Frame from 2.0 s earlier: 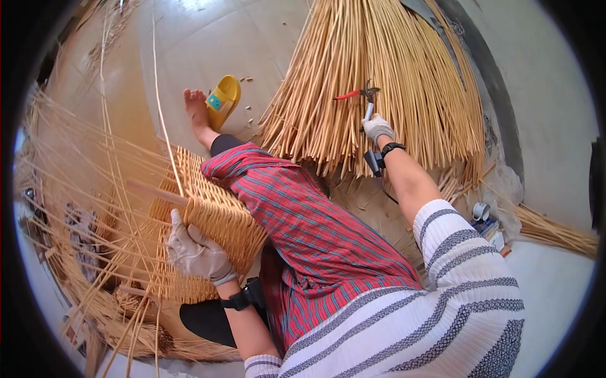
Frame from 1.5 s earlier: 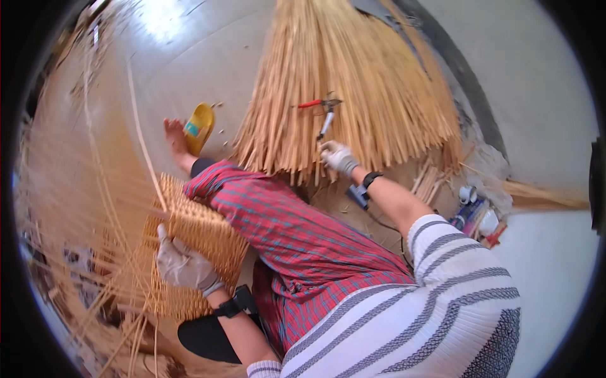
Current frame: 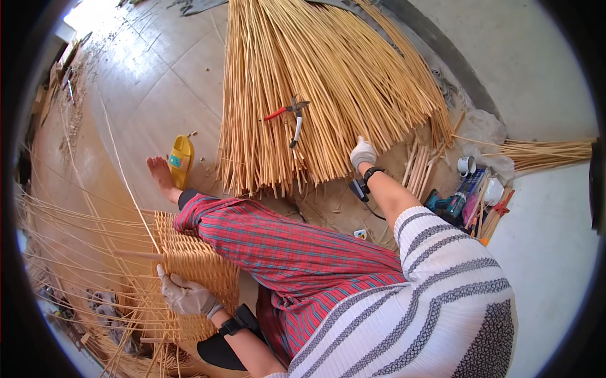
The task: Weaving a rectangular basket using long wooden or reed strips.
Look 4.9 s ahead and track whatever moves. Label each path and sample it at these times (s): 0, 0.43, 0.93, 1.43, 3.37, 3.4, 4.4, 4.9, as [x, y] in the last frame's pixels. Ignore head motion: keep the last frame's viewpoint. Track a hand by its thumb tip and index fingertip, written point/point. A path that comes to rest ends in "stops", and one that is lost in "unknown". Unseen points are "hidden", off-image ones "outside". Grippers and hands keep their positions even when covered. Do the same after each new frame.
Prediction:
small bunch of reed strips: hidden hidden hidden [339, 129] [315, 170] [312, 178] [303, 191] [284, 195]
left hand: [169, 274]/[156, 268] [170, 276]/[156, 268] [169, 276]/[156, 270] [169, 274]/[156, 267] [306, 230]/[317, 214] [307, 231]/[318, 214] [307, 225]/[309, 208] [301, 235]/[308, 209]
right hand: [359, 135]/[360, 146] [355, 140]/[355, 133] [348, 150]/[348, 148] [348, 153]/[343, 150] [313, 262]/[322, 271] [317, 260]/[326, 268] [307, 250]/[318, 268] [356, 209]/[355, 218]

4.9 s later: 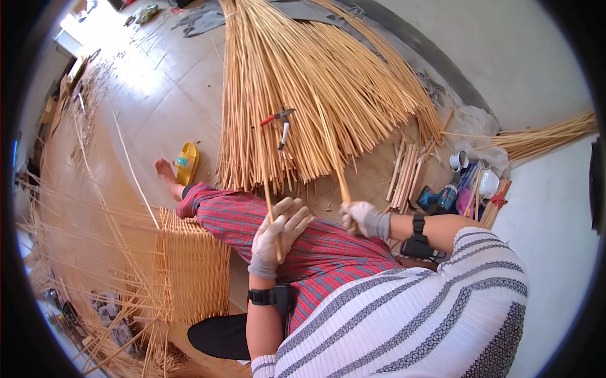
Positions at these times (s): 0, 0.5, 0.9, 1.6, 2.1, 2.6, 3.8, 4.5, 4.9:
small bunch of reed strips: [266, 184] [264, 181] [264, 174] [265, 177] [264, 179] [263, 183] [260, 181] [166, 279] [152, 293]
left hand: [280, 218]/[289, 198] [276, 218]/[285, 198] [277, 213]/[286, 194] [277, 210]/[286, 191] [277, 211]/[285, 192] [275, 213]/[283, 192] [271, 213]/[282, 192] [251, 343]/[247, 327] [239, 336]/[228, 320]
right hand: [341, 204]/[341, 212] [336, 159]/[339, 159] [339, 137]/[346, 135] [325, 141]/[329, 141] [328, 158]/[332, 159] [335, 148]/[334, 150] [302, 180]/[305, 186] [42, 180]/[42, 198] unknown

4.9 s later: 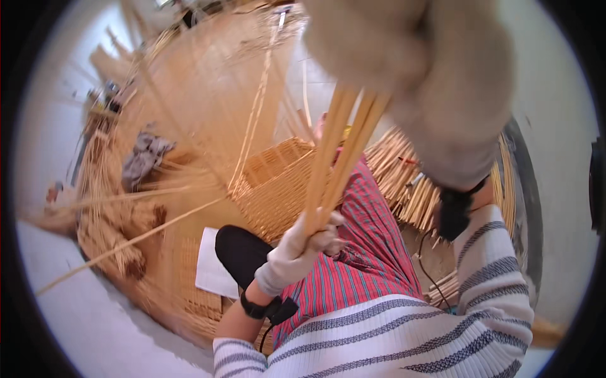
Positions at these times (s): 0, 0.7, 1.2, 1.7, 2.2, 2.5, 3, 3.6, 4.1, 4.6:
rectangular woven basket: [275, 187] [275, 187] [275, 187] [287, 187] stops
small bunch of reed strips: [341, 142] [350, 213] [326, 216] stops
long reed strip: hidden hidden [343, 154] [367, 114] [360, 110] [301, 128] [295, 146] [351, 96] [344, 103] [347, 105]
left hand: [328, 235]/[338, 218] [259, 247]/[255, 234] [286, 214]/[296, 200] [280, 194]/[264, 174] [291, 174]/[273, 164] [299, 165]/[299, 172] [291, 155]/[296, 166] [300, 160]/[298, 169] [296, 152]/[295, 163] [298, 167]/[293, 164]
right hand: [392, 8]/[367, 17] [366, 193]/[353, 195] [335, 182]/[331, 166] [353, 126]/[356, 128] [340, 139]/[344, 140] [317, 128]/[319, 123] [324, 164]/[320, 160] [333, 115]/[328, 118] [334, 124]/[333, 129] [332, 177]/[332, 184]

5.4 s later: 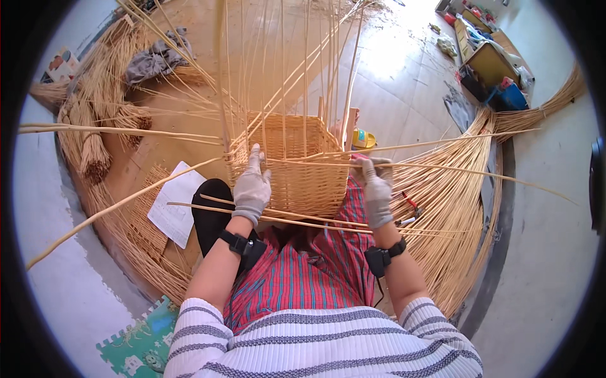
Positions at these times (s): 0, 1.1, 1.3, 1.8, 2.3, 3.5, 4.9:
long reed strip: [417, 165] [427, 137] [448, 124] [328, 70] [422, 123] [218, 137] [290, 24]
long reed strip: [303, 217] [303, 217] [303, 217] [303, 217] [303, 217] [303, 217] [399, 153]
left hand: [265, 172]/[255, 147] [304, 147]/[294, 158] [294, 139]/[288, 147] [328, 145]/[325, 157] [334, 149]/[327, 138] [291, 142]/[295, 136] [258, 183]/[257, 175]
right hand: [369, 160]/[371, 158] [370, 146]/[364, 142] [372, 146]/[370, 143] [330, 94]/[333, 88] [404, 133]/[410, 125] [334, 156]/[350, 144] [361, 158]/[361, 151]

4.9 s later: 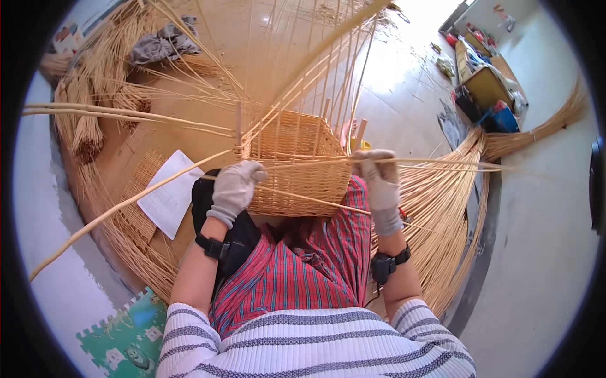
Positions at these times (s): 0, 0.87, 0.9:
long reed strip: [402, 160] [421, 178] [424, 179]
left hand: [264, 176]/[264, 169] [287, 138]/[285, 128] [285, 141]/[281, 135]
right hand: [369, 161]/[370, 155] [365, 173]/[368, 172] [364, 173]/[368, 172]

